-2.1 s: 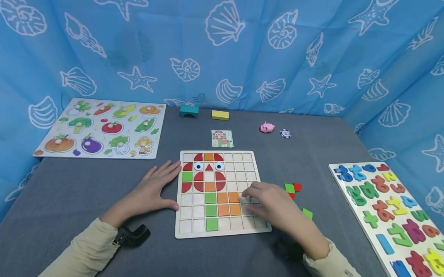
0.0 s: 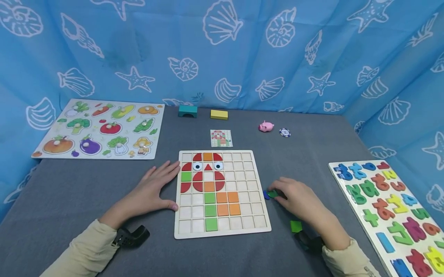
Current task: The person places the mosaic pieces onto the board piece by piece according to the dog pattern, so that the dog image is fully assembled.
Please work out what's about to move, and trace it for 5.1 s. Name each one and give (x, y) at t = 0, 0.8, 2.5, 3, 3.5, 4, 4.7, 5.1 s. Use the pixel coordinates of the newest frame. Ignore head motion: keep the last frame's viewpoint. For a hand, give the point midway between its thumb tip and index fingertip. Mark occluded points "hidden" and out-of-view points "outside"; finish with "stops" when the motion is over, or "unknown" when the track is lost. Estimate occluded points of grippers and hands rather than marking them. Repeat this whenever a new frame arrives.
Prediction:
dark green quarter-circle tile: (273, 194) (275, 190) (243, 197) stops
light green square tile: (306, 213) (306, 213) (306, 213) (301, 208) (248, 208) stops
right hand: (276, 195) (277, 191) (298, 207) (300, 209) (250, 212) (247, 213) (287, 231) (294, 227)

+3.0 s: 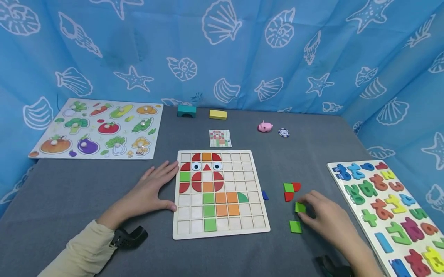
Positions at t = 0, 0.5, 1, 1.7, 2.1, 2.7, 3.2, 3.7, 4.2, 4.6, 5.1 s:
light green square tile: (300, 208) (247, 208) stops
light green square tile: (296, 226) (296, 226) (296, 226) (296, 226) (294, 224) (251, 222) stops
right hand: (299, 210) (248, 212) (245, 213) (286, 232) (293, 228) (251, 226) (248, 226) (256, 216) (296, 189) (298, 188) (299, 186)

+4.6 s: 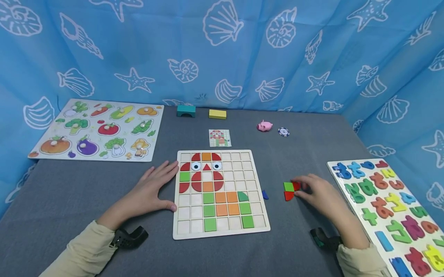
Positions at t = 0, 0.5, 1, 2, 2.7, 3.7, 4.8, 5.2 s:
red quarter-circle tile: (296, 185) (297, 184) (291, 176) (227, 165) stops
light green square tile: (289, 187) (289, 187) (289, 187) (289, 187) (289, 187) (279, 179) (229, 175) (229, 175)
right hand: (298, 188) (299, 185) (291, 177) (228, 166) (285, 187) (281, 180) (253, 180) (289, 200)

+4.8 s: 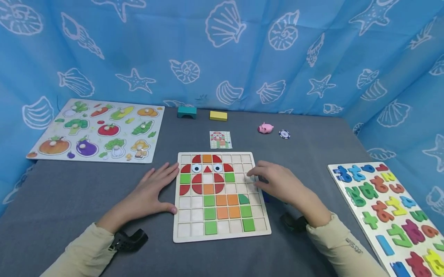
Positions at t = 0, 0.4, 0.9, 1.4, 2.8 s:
red quarter-circle tile: (289, 200) (289, 200) (285, 196) (235, 186) (231, 187)
right hand: (254, 183) (290, 203) (289, 199) (241, 190) (269, 198)

